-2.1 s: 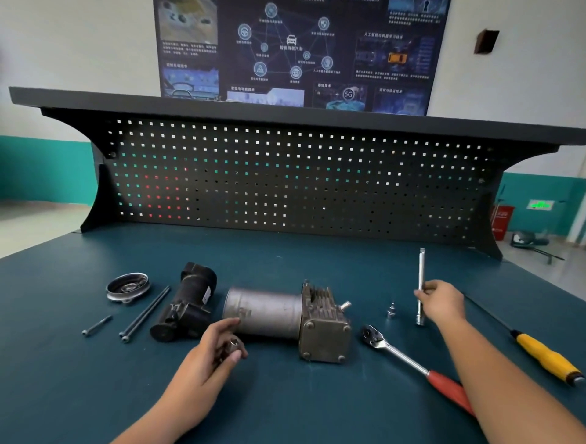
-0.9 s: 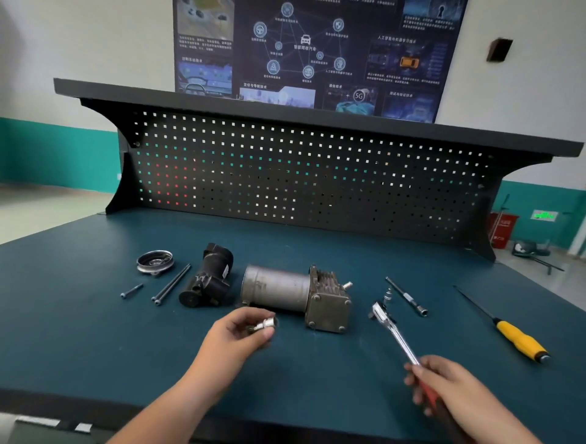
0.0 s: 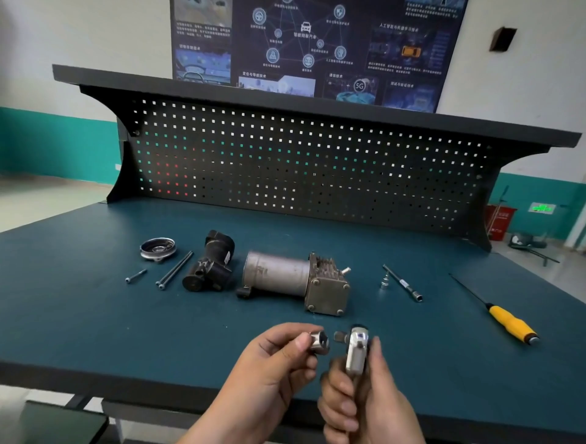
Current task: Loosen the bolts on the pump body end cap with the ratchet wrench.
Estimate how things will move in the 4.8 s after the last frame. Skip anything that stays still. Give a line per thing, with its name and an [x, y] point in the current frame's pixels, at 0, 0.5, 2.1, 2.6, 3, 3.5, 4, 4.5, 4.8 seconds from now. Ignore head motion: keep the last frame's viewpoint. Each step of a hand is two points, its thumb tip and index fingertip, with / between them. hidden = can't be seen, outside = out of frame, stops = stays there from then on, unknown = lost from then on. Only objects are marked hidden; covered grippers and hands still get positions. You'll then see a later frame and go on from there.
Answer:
red-handled ratchet wrench: [355, 377] [356, 384] [317, 414] [357, 317] [360, 268] [370, 298] [373, 299] [378, 301] [371, 299]
chrome bit socket: [317, 341] [316, 350] hidden hidden hidden [316, 286] [321, 297] [320, 295] [316, 286]
left hand: [313, 350]/[328, 344] [328, 362]/[329, 347] [344, 405]/[360, 402] [311, 305]/[304, 297] [316, 273]/[320, 266] [323, 294]/[313, 307] [322, 293]/[315, 309] [323, 287]/[317, 306] [327, 292]/[324, 317]
right hand: [370, 323]/[349, 399] [372, 368]/[349, 420] [350, 372]/[325, 389] [429, 353]/[395, 323] [387, 225]/[385, 243] [402, 249]/[394, 267] [405, 253]/[394, 269] [419, 262]/[408, 275] [408, 256]/[388, 270]

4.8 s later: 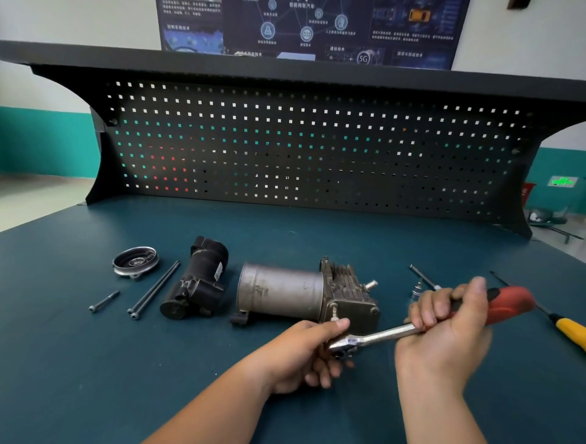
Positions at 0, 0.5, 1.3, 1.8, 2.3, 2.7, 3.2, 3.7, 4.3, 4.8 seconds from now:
red-handled ratchet wrench: [410, 329] [382, 287] [406, 308] [412, 319] [417, 331] [408, 359] [410, 352] [416, 336] [329, 224] [388, 238]
left hand: [352, 326]/[348, 359] [343, 311]/[362, 355] [341, 313]/[341, 342] [343, 316]/[340, 343] [346, 313]/[351, 348] [343, 311]/[343, 343] [346, 315]/[338, 346] [339, 311]/[353, 358] [340, 318]/[353, 345] [347, 321]/[344, 328]
right hand: [472, 275]/[448, 303] [387, 208]/[401, 230] [440, 246]/[439, 277] [460, 270]/[460, 289] [471, 296]/[466, 310] [453, 345]/[450, 352] [458, 337]/[458, 347] [459, 309]/[465, 329] [304, 223]/[313, 233] [351, 228]/[368, 238]

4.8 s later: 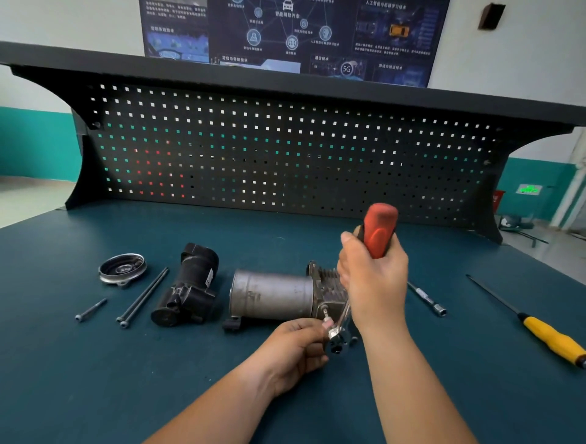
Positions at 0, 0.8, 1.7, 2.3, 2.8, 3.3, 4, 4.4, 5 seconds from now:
red-handled ratchet wrench: [375, 245] [394, 310] [372, 299] [400, 325] [376, 290] [320, 231] [399, 325] [366, 290] [368, 241]
right hand: [341, 237]/[357, 247] [421, 264]/[430, 276] [386, 242]/[398, 250] [431, 283]/[434, 305] [386, 229]/[401, 244] [290, 225]/[311, 243] [436, 282]/[444, 299] [372, 225]/[387, 234] [334, 225]/[345, 233]

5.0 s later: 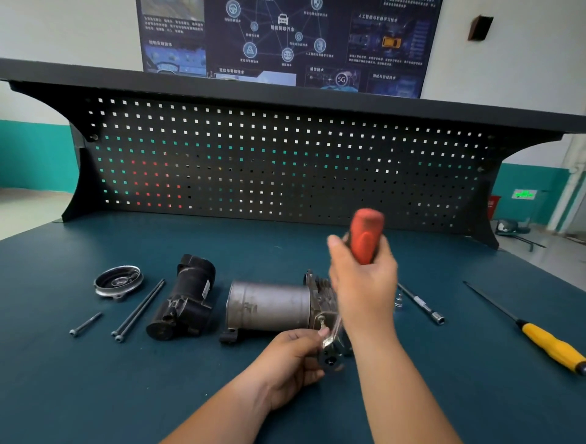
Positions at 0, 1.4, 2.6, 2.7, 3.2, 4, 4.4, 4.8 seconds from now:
red-handled ratchet wrench: [363, 251] [355, 308] [293, 254] [334, 248] [393, 343] [285, 254] [355, 252] [393, 325]
right hand: [330, 236]/[340, 244] [360, 245]/[377, 246] [275, 256]/[284, 256] [308, 246]/[320, 247] [424, 309]/[432, 324] [269, 263]/[274, 258] [326, 250]/[333, 248] [416, 290]/[429, 300]

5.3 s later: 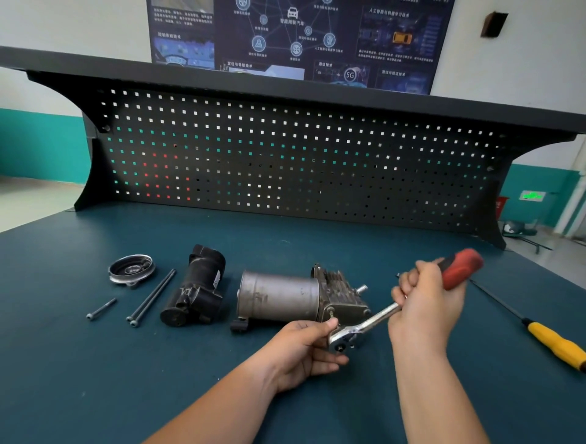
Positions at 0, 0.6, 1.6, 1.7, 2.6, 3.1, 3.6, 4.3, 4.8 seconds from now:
red-handled ratchet wrench: [395, 308] [318, 240] [404, 332] [401, 321] [331, 249] [403, 335] [391, 304] [312, 242] [401, 312]
right hand: [415, 266]/[433, 270] [304, 247]/[314, 248] [432, 302]/[441, 312] [426, 285]/[440, 294] [309, 254]/[317, 251] [432, 307]/[441, 320] [407, 257]/[424, 260] [297, 249]/[308, 250] [423, 273]/[437, 277]

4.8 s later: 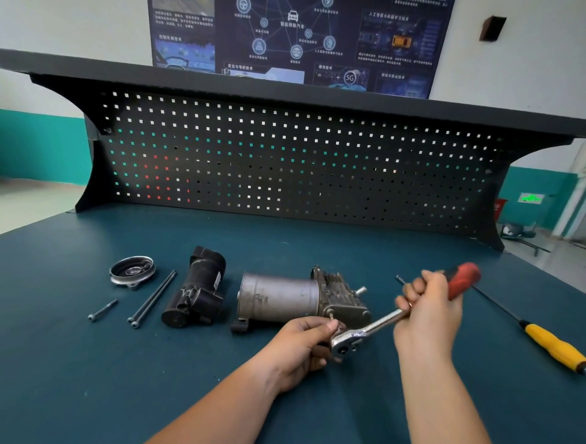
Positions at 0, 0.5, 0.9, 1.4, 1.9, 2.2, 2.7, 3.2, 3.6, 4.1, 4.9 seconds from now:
red-handled ratchet wrench: [399, 313] [396, 315] [319, 241] [369, 300] [400, 335] [392, 308] [280, 255] [389, 303] [400, 328] [322, 243] [399, 323]
right hand: [421, 275]/[434, 279] [419, 276]/[435, 281] [300, 250]/[308, 247] [369, 245]/[386, 242] [428, 309]/[435, 320] [411, 265]/[426, 268] [267, 262]/[275, 258] [399, 257]/[416, 259] [425, 298]/[436, 308] [300, 253]/[304, 245] [422, 290]/[433, 303]

